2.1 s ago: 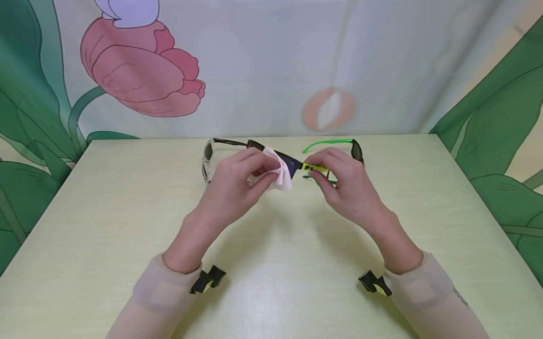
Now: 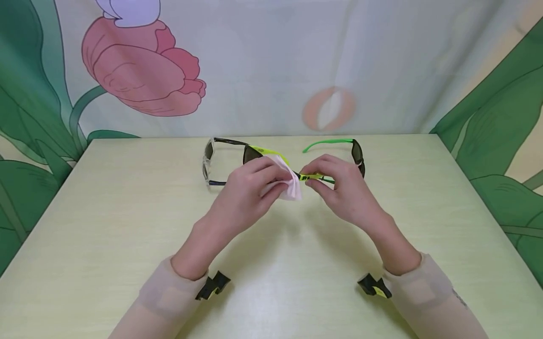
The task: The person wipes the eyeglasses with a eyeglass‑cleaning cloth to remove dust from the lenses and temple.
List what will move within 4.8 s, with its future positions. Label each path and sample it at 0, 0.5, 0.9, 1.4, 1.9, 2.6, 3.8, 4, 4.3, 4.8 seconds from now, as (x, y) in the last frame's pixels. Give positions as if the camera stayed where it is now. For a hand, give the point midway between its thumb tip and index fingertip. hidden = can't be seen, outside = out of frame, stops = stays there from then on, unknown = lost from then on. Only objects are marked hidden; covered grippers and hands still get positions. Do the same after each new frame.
black sunglasses with neon yellow temples: (283, 163) (289, 172) (286, 171) (289, 174) (297, 176) (291, 175) (280, 167) stops
pale pink cleaning cloth: (288, 181) (282, 177) (274, 173) (278, 177) (289, 182) (280, 178) (259, 168) (256, 169) (250, 168) (255, 167)
left hand: (281, 182) (274, 179) (267, 177) (271, 179) (281, 181) (272, 178) (251, 166) stops
right hand: (295, 179) (298, 177) (302, 175) (297, 179) (296, 181) (300, 177) (309, 169) stops

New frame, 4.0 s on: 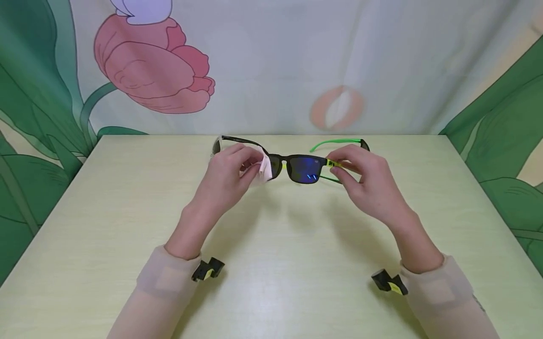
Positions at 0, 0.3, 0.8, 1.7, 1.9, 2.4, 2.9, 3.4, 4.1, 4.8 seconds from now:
black sunglasses with neon yellow temples: (288, 167) (288, 165) (285, 165) (286, 166) (288, 164) (290, 164) (289, 166) (289, 166) (292, 167) (292, 180)
pale pink cleaning cloth: (264, 168) (258, 167) (262, 165) (266, 167) (261, 165) (264, 165) (275, 166) (268, 165) (263, 160) (280, 177)
left hand: (257, 164) (252, 163) (255, 163) (259, 164) (255, 164) (257, 163) (267, 164) (261, 163) (256, 155) (273, 171)
right hand: (318, 167) (319, 166) (315, 166) (315, 167) (318, 166) (320, 167) (316, 169) (318, 168) (322, 172) (315, 181)

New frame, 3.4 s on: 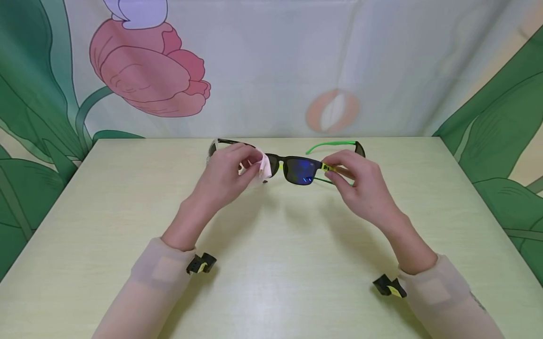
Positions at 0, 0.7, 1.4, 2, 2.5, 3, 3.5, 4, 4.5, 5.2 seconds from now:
black sunglasses with neon yellow temples: (284, 168) (288, 168) (288, 181) (289, 186) (290, 192) (289, 190) (289, 186) (288, 185) stops
pale pink cleaning cloth: (264, 167) (259, 162) (275, 178) (275, 188) (276, 195) (280, 195) (283, 189) stops
left hand: (256, 165) (252, 157) (268, 173) (269, 181) (268, 188) (267, 189) (269, 184) stops
right hand: (313, 170) (317, 174) (310, 182) (310, 184) (309, 185) (312, 172) (306, 177) (302, 180) (302, 184) (305, 179)

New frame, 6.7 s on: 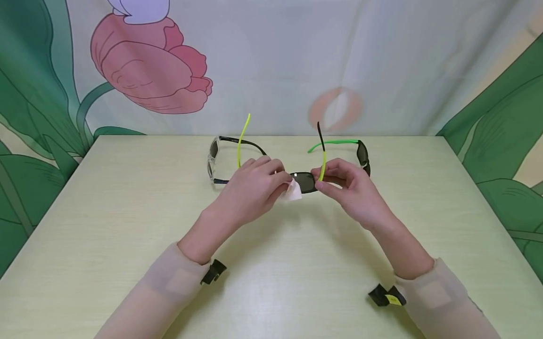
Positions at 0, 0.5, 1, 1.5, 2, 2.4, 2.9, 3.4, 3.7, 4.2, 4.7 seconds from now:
pale pink cleaning cloth: (292, 191) (293, 190) (297, 190) (293, 186) (295, 185) (300, 185) (294, 183) (296, 182) (301, 182) (303, 184) (297, 183)
left hand: (280, 184) (285, 185) (289, 186) (283, 185) (286, 185) (291, 186) (285, 185) (286, 183) (291, 184) stops

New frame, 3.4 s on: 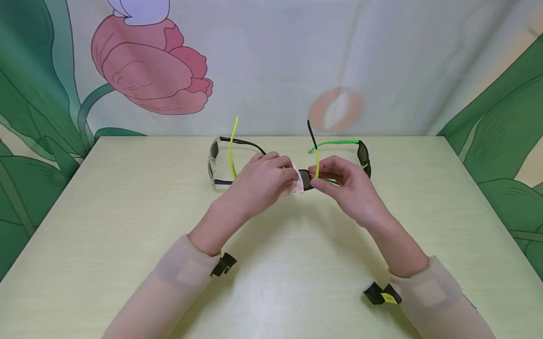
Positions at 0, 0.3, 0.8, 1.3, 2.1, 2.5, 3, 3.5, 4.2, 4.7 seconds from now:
black sunglasses with neon yellow temples: (301, 177) (303, 176) (304, 176) (303, 176) (292, 174) (291, 176) (288, 180) (289, 181) (293, 185) (291, 186)
pale pink cleaning cloth: (296, 183) (301, 183) (304, 185) (297, 184) (286, 178) (282, 181) (275, 190) (280, 189) (276, 196) (281, 195)
left hand: (286, 183) (292, 185) (295, 187) (291, 186) (273, 175) (272, 179) (267, 190) (271, 187) (264, 192) (272, 193)

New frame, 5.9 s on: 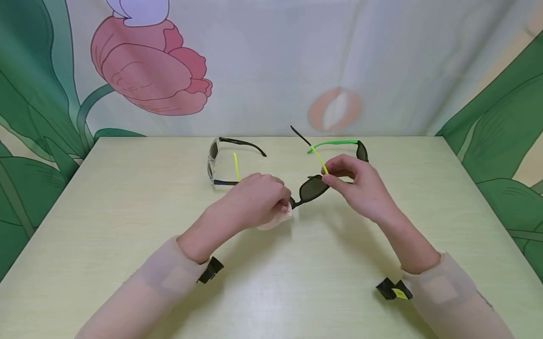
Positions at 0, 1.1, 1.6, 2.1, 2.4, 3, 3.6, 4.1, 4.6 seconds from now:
black sunglasses with neon yellow temples: (298, 194) (314, 209) (318, 212) (319, 210) (318, 207) (320, 205) (318, 187) (316, 176) (315, 176)
pale pink cleaning cloth: (279, 217) (287, 214) (291, 202) (294, 226) (292, 235) (295, 237) (299, 221) (299, 213) (300, 216)
left hand: (270, 204) (282, 202) (284, 193) (281, 211) (284, 224) (281, 227) (280, 208) stops
right hand: (312, 175) (317, 175) (318, 175) (318, 174) (319, 172) (320, 170) (320, 160) (308, 168) (305, 172)

